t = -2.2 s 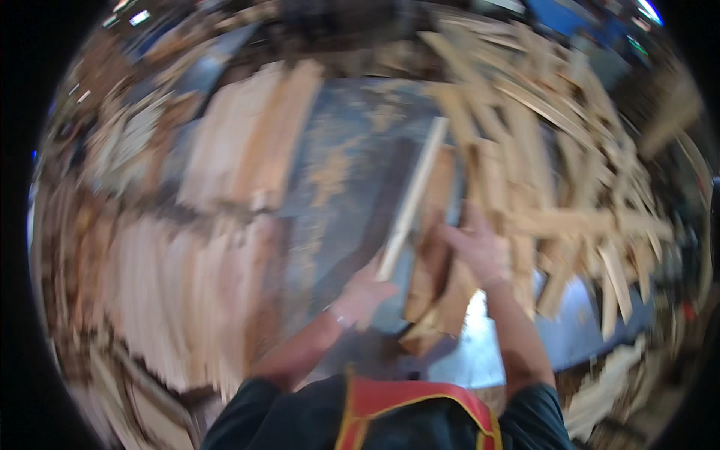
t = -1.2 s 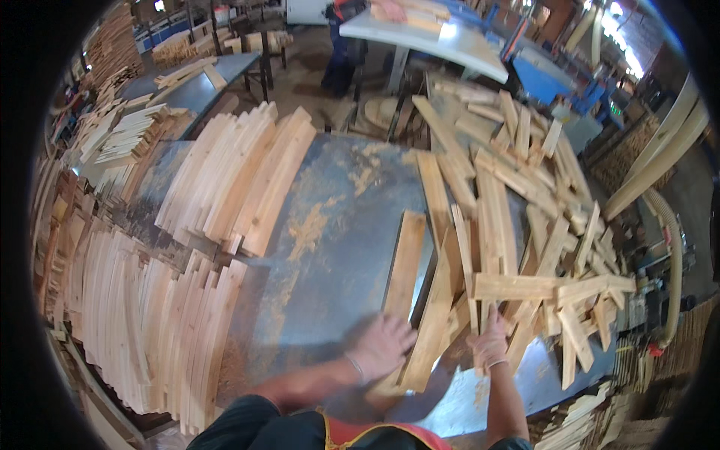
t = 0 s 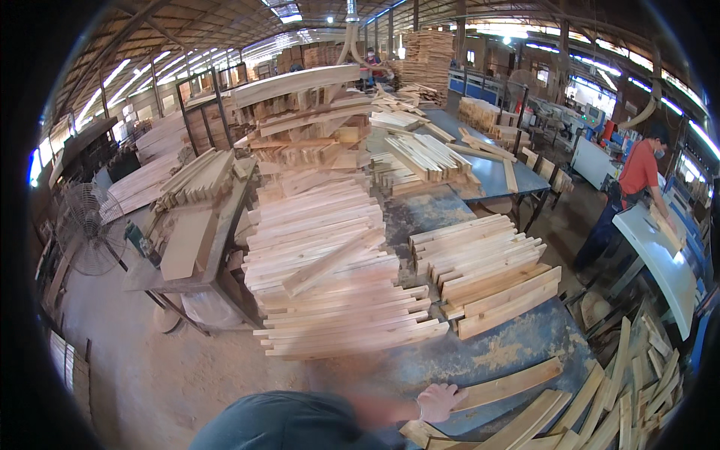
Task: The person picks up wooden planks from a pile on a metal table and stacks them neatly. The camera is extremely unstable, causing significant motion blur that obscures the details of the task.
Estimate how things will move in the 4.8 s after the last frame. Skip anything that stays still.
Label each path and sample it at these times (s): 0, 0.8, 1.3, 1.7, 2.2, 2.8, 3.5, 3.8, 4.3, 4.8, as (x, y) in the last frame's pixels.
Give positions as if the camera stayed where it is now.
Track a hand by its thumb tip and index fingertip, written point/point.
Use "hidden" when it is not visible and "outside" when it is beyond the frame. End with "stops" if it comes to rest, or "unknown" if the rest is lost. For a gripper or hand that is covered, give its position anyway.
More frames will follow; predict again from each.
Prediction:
pale wooden plank: (504, 385) (519, 372) (524, 315) (519, 325) (519, 325) (519, 325) hidden hidden hidden hidden
tan wooden plank: (529, 422) (529, 422) (529, 422) (512, 447) (468, 408) (480, 414) (527, 327) (526, 333) (526, 333) hidden
flat wooden plank: outside outside outside outside outside (477, 423) (528, 331) (526, 341) (526, 341) hidden
yellowish wooden plank: (571, 413) (571, 413) (571, 413) (571, 413) (571, 413) (571, 413) (571, 413) (576, 370) (539, 354) (539, 354)
small bunch of wooden planks: hidden hidden outside outside outside outside outside outside (528, 424) (543, 396)
left hand: (449, 418)/(463, 393) (487, 396)/(496, 378) (483, 328)/(485, 309) outside/(460, 442) (393, 420)/(414, 402) outside/(419, 419) (524, 350)/(542, 329) (530, 382)/(543, 355) outside/(458, 436) (487, 379)/(508, 356)
right hand: outside (440, 449)/(438, 438) outside outside outside (442, 425)/(463, 428) outside outside (486, 441)/(489, 449) (527, 404)/(534, 408)

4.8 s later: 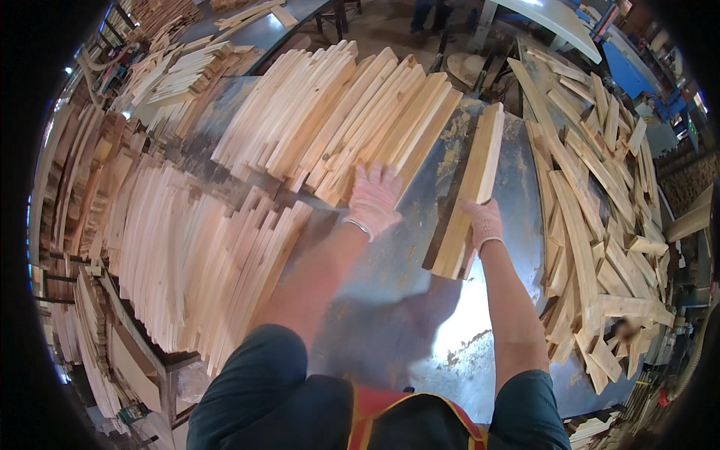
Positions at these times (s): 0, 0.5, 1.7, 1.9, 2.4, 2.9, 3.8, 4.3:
small bunch of wooden planks: (472, 191) (427, 139) (400, 135) stops
wide wooden plank: hidden hidden hidden hidden hidden hidden (521, 375) (381, 328)
light wooden plank: hidden hidden (599, 321) (599, 321) (593, 320) (548, 379) (568, 378) (474, 365)
left hand: (398, 213)/(398, 173) (387, 194)/(381, 158) (273, 315)/(255, 285) (346, 343)/(340, 307) (422, 390)/(427, 356) (456, 393)/(471, 362) (452, 411)/(463, 369) (346, 391)/(328, 356)
right hand: (465, 202)/(477, 200) (437, 170)/(450, 150) (470, 327)/(488, 301) (563, 318)/(577, 292) (584, 319)/(596, 284) (522, 387)/(522, 375) (565, 372)/(569, 373) (461, 367)/(467, 349)

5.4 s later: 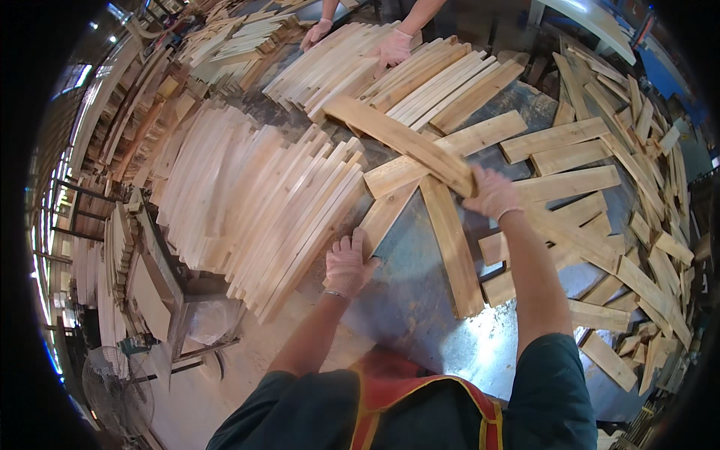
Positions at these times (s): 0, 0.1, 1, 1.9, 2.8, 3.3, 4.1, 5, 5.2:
long tan wooden plank: (450, 238) (450, 238) (450, 238) (450, 238) (408, 261) (386, 278) (308, 261) (314, 201) (314, 201)
light wooden plank: (399, 144) (399, 144) (596, 229) hidden hidden hidden hidden hidden hidden
knotty pale plank: (446, 153) (446, 153) (446, 153) (371, 240) (333, 248) hidden hidden hidden hidden
long narrow wooden plank: hidden hidden (540, 239) (410, 265) (344, 255) hidden hidden hidden hidden
thin wooden plank: hidden hidden hidden hidden (596, 348) (567, 357) hidden hidden hidden
left hand: (377, 264)/(357, 228) (366, 262)/(351, 226) (352, 282)/(342, 248) (347, 326)/(351, 294) (404, 292)/(378, 253) (375, 299)/(373, 284) (336, 277)/(328, 251) (369, 122)/(369, 121) (351, 110)/(350, 111)
right hand: (467, 203)/(481, 166) (442, 220)/(455, 189) (542, 304)/(543, 292) (405, 279)/(416, 251) (530, 276)/(546, 263) (571, 343)/(588, 333) (372, 254)/(379, 240) (423, 268)/(438, 248) (425, 267)/(439, 247)

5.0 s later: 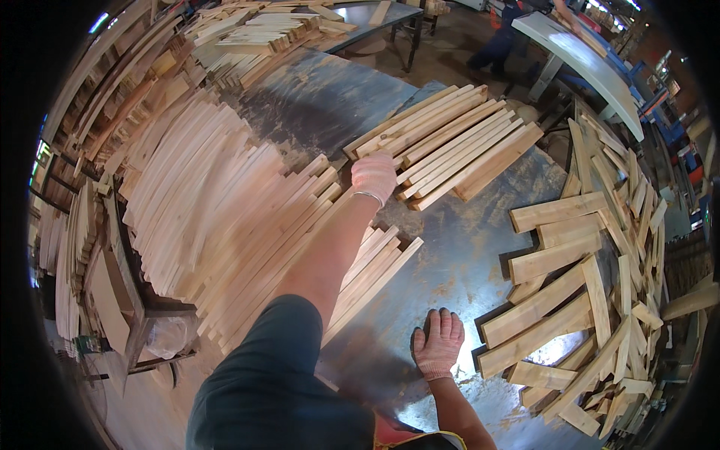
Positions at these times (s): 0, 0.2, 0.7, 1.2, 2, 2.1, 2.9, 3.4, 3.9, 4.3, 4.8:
knotty orange-toned planks: (433, 129) (424, 130) (405, 163) (528, 296) (423, 305) (396, 282) (357, 302) (357, 302) hidden hidden hidden
long pale wooden plank: hidden hidden hidden hidden hidden hidden (583, 315) (583, 286) (575, 382) (562, 383) (533, 348)
pair of wooden planks: hidden hidden hidden hidden hidden hidden hidden (553, 256) (542, 281) (551, 244) (527, 310)
left hand: (384, 166)/(382, 163) (369, 150)/(368, 150) (284, 247)/(298, 232) (465, 419)/(485, 406) (403, 382)/(400, 370) (369, 371)/(364, 360) (192, 233)/(180, 203) (386, 328)/(396, 294) (511, 314)/(505, 298) (513, 285)/(518, 240) (507, 358)/(500, 337)
right hand: (417, 332)/(435, 313) (419, 330)/(436, 313) (418, 328)/(438, 306) (497, 377)/(501, 338) (555, 378)/(570, 361) (539, 380)/(553, 359) (405, 366)/(413, 347) (552, 329)/(573, 320) (537, 411)/(563, 401) (520, 421)/(548, 409) (525, 357)/(535, 343)

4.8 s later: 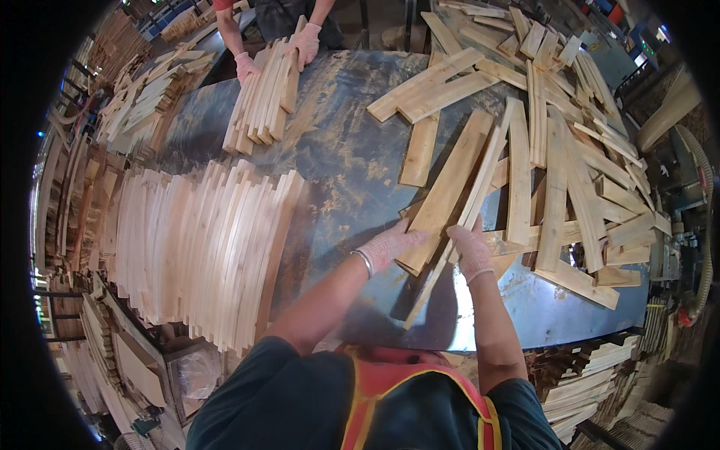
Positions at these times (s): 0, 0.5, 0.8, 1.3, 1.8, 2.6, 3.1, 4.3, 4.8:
long pale wooden plank: (464, 219) (376, 243) (331, 253) (321, 265) (321, 265) (321, 265) (321, 265) hidden hidden
pair of wooden planks: (447, 189) (328, 220) (307, 245) (300, 258) (300, 258) (300, 258) (300, 258) hidden hidden
short wooden plank: hidden (333, 92) (333, 92) (333, 92) (346, 76) hidden hidden hidden hidden
smooth wooden plank: (450, 96) (450, 96) (450, 96) (450, 96) (450, 96) (453, 108) (354, 257) hidden hidden
long yellowish wooden plank: hidden (500, 164) (500, 164) (500, 164) (481, 151) (471, 134) (370, 269) hidden hidden
large bundle of pale planks: hidden hidden hidden hidden hidden hidden hidden (328, 265) (242, 142)
left hand: (428, 238)/(420, 224) (311, 321)/(289, 293) (304, 330)/(279, 301) (309, 256)/(292, 236) (365, 110)/(353, 107) (439, 147)/(423, 122) (345, 343)/(351, 321) (296, 252)/(280, 247) (163, 224)/(131, 167)
right hand: (454, 231)/(468, 216) (349, 294)/(360, 274) (312, 337)/(320, 317) (499, 184)/(525, 166) (471, 190)/(498, 174) (445, 173)/(465, 149) (375, 296)/(376, 264) (351, 225)/(365, 211) (356, 127)/(403, 76)

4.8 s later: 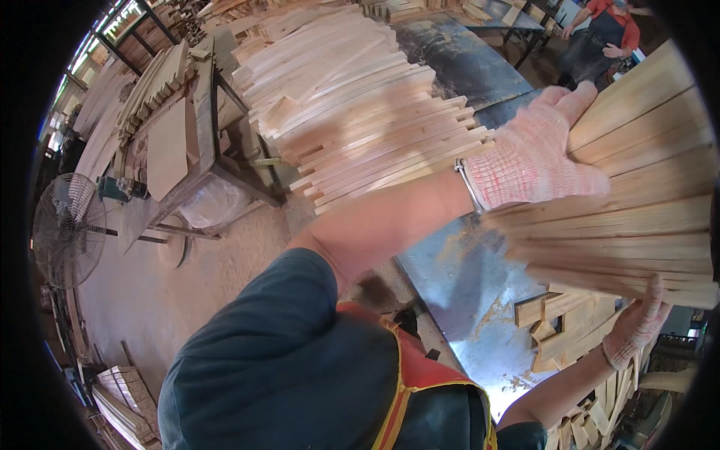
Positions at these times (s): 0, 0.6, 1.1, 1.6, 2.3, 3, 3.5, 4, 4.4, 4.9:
large bundle of pale planks: (613, 197) (453, 244) (447, 236) (447, 236) (447, 236) (447, 236) (447, 236) (447, 236) (455, 224) (488, 208)
broad golden wooden plank: hidden (414, 184) (411, 189) (414, 176) (472, 177) (457, 233) (584, 247) hidden hidden hidden
left hand: (598, 189)/(577, 95) (390, 208)/(404, 194) (328, 209)/(346, 215) (331, 191)/(339, 200) (355, 248)/(372, 205) (363, 287)/(380, 242) (350, 254)/(347, 218) (301, 171)/(304, 178) (351, 239)/(350, 242) (414, 210)/(395, 206)
right hand: (657, 278)/(662, 266) (461, 299)/(475, 284) (450, 288)/(481, 274) (447, 296)/(475, 276) (458, 271)/(477, 254) (434, 265)/(422, 255) (526, 289)/(530, 289) (454, 300)/(465, 292) (479, 288)/(488, 283) (512, 277)/(514, 275)

